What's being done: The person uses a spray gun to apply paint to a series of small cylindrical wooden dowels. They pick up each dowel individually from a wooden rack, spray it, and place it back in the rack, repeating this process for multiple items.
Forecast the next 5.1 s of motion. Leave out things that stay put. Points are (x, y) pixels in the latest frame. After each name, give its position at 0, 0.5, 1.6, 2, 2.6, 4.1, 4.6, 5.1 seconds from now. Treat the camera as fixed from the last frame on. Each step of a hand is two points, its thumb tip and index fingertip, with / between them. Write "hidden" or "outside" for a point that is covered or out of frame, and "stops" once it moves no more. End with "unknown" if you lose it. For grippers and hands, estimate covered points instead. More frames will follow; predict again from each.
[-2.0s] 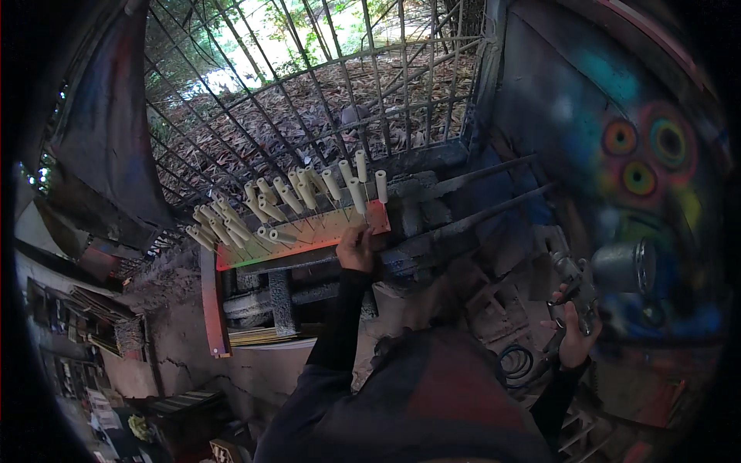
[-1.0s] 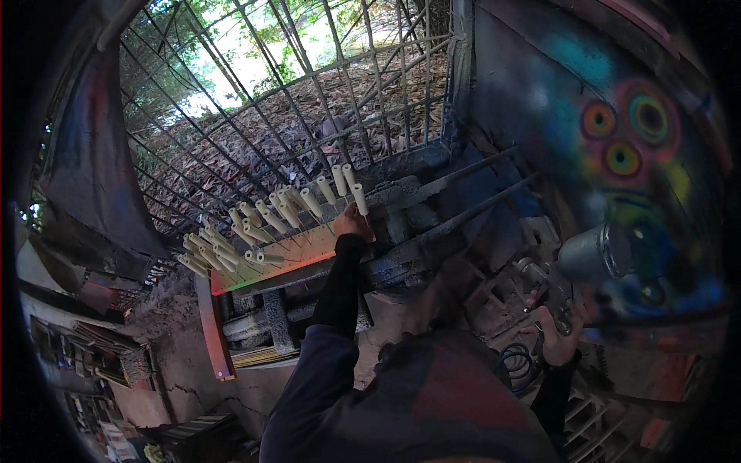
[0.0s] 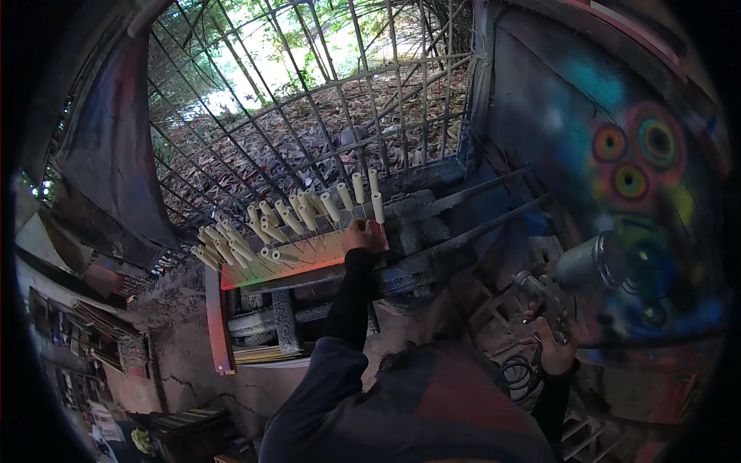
metal spray gun with paint cup: (556, 286) (554, 288) (576, 280) (557, 290) (557, 287) (563, 281) (556, 286) (580, 287)
pale wooden dowel on a wire: (359, 188) (355, 189) (489, 221) (497, 222) (494, 222) (497, 221) (492, 220) (361, 222)
left hand: (371, 223)/(367, 221) (373, 222)/(365, 222) (455, 270)/(457, 266) (460, 272)/(463, 267) (456, 272)/(458, 267) (458, 270)/(456, 265) (457, 272)/(453, 269) (380, 253)/(375, 251)
right hand: (540, 319)/(542, 302) (538, 323)/(540, 303) (552, 317)/(561, 289) (538, 328)/(547, 300) (538, 324)/(548, 295) (543, 317)/(553, 288) (543, 327)/(548, 299) (564, 311)/(564, 292)

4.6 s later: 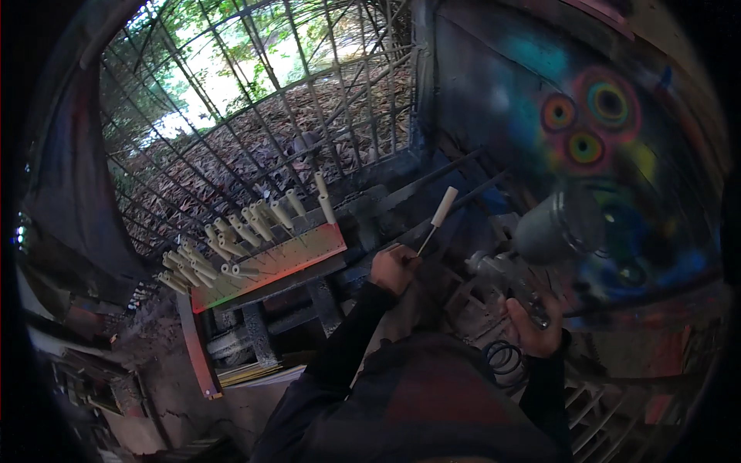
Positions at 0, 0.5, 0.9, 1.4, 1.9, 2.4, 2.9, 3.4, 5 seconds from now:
metal spray gun with paint cup: (519, 262) (545, 259) (536, 260) (536, 261) (530, 260) (530, 261) (527, 260) (527, 259) (462, 240)
pale wooden dowel on a wire: (443, 206) (311, 226) (305, 209) (318, 202) (324, 197) stops
left hand: (418, 262)/(413, 260) (339, 254)/(335, 253) (329, 237)/(327, 235) (339, 232)/(339, 233) (341, 227)/(338, 233) (340, 231)/(338, 229) (336, 227)/(339, 231) (337, 228)/(338, 229) (341, 238)/(343, 238)
right hand: (512, 304)/(513, 276) (532, 286)/(529, 266) (525, 288)/(521, 270) (524, 292)/(523, 272) (518, 292)/(516, 272) (518, 292)/(516, 273) (518, 293)/(514, 273) (516, 291)/(514, 272) (457, 277)/(449, 261)

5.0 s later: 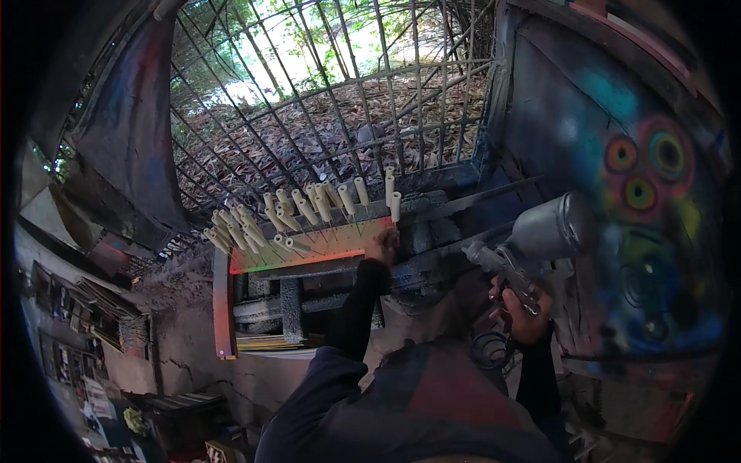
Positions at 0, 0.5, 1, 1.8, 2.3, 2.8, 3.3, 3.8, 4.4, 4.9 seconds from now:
metal spray gun with paint cup: (515, 257) (483, 255) (527, 275) (545, 278) (574, 273) (559, 287) (560, 281) (575, 273) (573, 274) (565, 277)
pale wooden dowel on a wire: (361, 191) (361, 191) (360, 191) (353, 214) (472, 219) (495, 222) stops
left hand: (394, 233)/(396, 233) (389, 235)/(390, 233) (381, 217)/(364, 213) (374, 235)/(374, 234) (450, 266)/(453, 264) (464, 266)/(465, 262) stops
right hand: (504, 292)/(499, 275) (475, 290)/(474, 265) (511, 309)/(512, 287) (525, 309)/(525, 290) (554, 305)/(555, 291) (540, 327)/(549, 297) (540, 322)/(549, 291) (551, 311)/(563, 280) (551, 311)/(562, 282) (543, 315)/(554, 286)

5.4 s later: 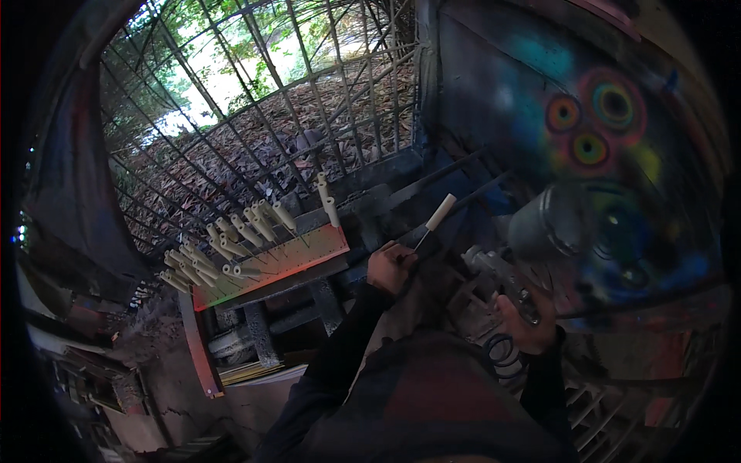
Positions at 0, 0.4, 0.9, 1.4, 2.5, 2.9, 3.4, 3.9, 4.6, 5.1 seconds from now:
metal spray gun with paint cup: (514, 257) (547, 255) (532, 263) (528, 263) (514, 266) (518, 266) (527, 261) (529, 256) (525, 263) (538, 259)
pale wooden dowel on a wire: (440, 212) (338, 231) (309, 198) stops
pale wooden dowel on a wire: (285, 215) (285, 215) (285, 215) (285, 215) (285, 215) (283, 210) (315, 224) (455, 211) (460, 211) (464, 214)
left hand: (415, 258)/(412, 255) (361, 261)/(357, 258) (329, 225)/(325, 223) (330, 223)/(325, 223) (312, 242)/(309, 241) (310, 239)/(304, 239) (340, 263)/(338, 259) (424, 269)/(425, 263) stops
right hand: (503, 303)/(504, 277) (535, 282)/(532, 261) (524, 292)/(521, 277) (521, 294)/(519, 279) (507, 299)/(508, 273) (509, 299)/(510, 269) (518, 292)/(518, 267) (515, 296)/(518, 263) (513, 304)/(517, 272) (522, 298)/(529, 265)

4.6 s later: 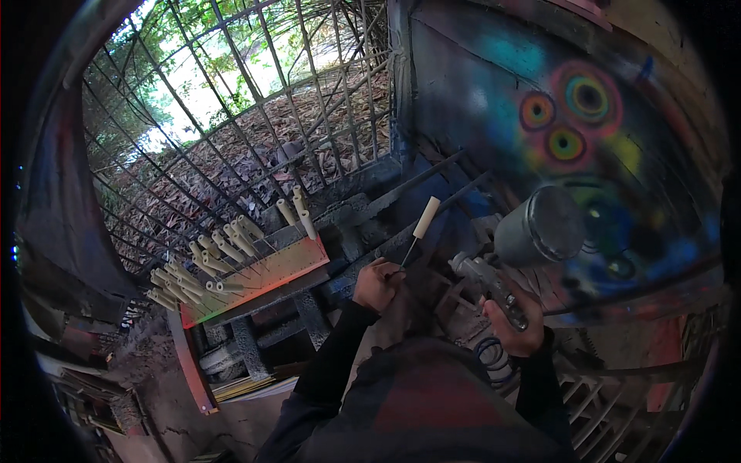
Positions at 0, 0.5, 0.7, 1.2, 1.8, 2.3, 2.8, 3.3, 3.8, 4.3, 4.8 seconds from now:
metal spray gun with paint cup: (500, 263) (513, 258) (499, 270) (506, 266) (509, 267) (542, 258) (526, 267) (526, 270) (517, 267) (519, 264) (511, 260)
pale wooden dowel on a wire: (426, 216) (430, 219) (431, 218) (432, 219) (434, 217) (388, 229) (273, 242) (279, 223) (288, 220) (285, 220) (286, 227)
left hand: (401, 277)/(400, 273) (402, 277)/(399, 271) (401, 276)/(397, 272) (401, 275)/(396, 271) (401, 273)/(392, 270) (382, 280)/(374, 279) (306, 250)/(306, 250) (310, 245)/(308, 249) stops
right hand: (491, 304)/(492, 272) (500, 298)/(504, 265) (491, 310)/(493, 277) (496, 307)/(499, 274) (500, 310)/(503, 277) (526, 289)/(528, 262) (517, 299)/(515, 278) (517, 303)/(518, 278) (510, 298)/(508, 276) (510, 298)/(515, 267) (505, 293)/(504, 269)

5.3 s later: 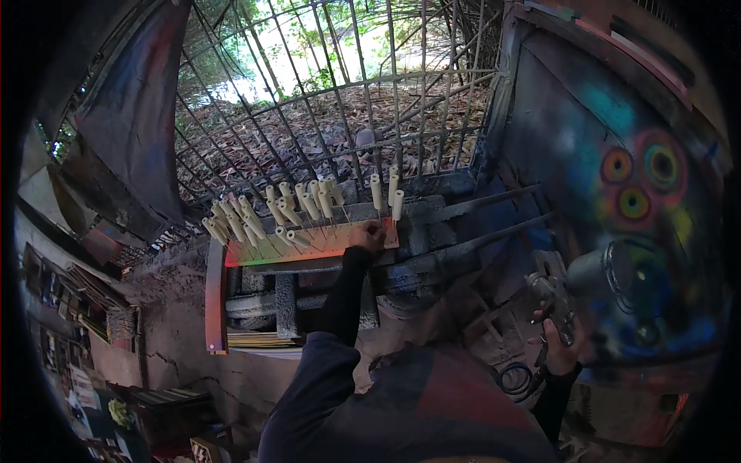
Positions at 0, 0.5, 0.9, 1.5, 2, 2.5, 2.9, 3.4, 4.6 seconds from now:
pale wooden dowel on a wire: (336, 192) (342, 191) (339, 210) (498, 233) (507, 233) (506, 232) (510, 235) (511, 233) (503, 235)
left hand: (381, 229)/(375, 229) (348, 219)/(344, 219) (356, 230)/(355, 230) (460, 274)/(462, 272) (465, 272)/(466, 269) (462, 271)/(463, 269) stops
right hand: (548, 322)/(551, 302) (549, 329)/(551, 310) (550, 331)/(551, 308) (558, 319)/(575, 286) (542, 333)/(558, 299) (537, 331)/(552, 297) (549, 321)/(567, 288) (542, 329)/(558, 296) (541, 337)/(556, 300)

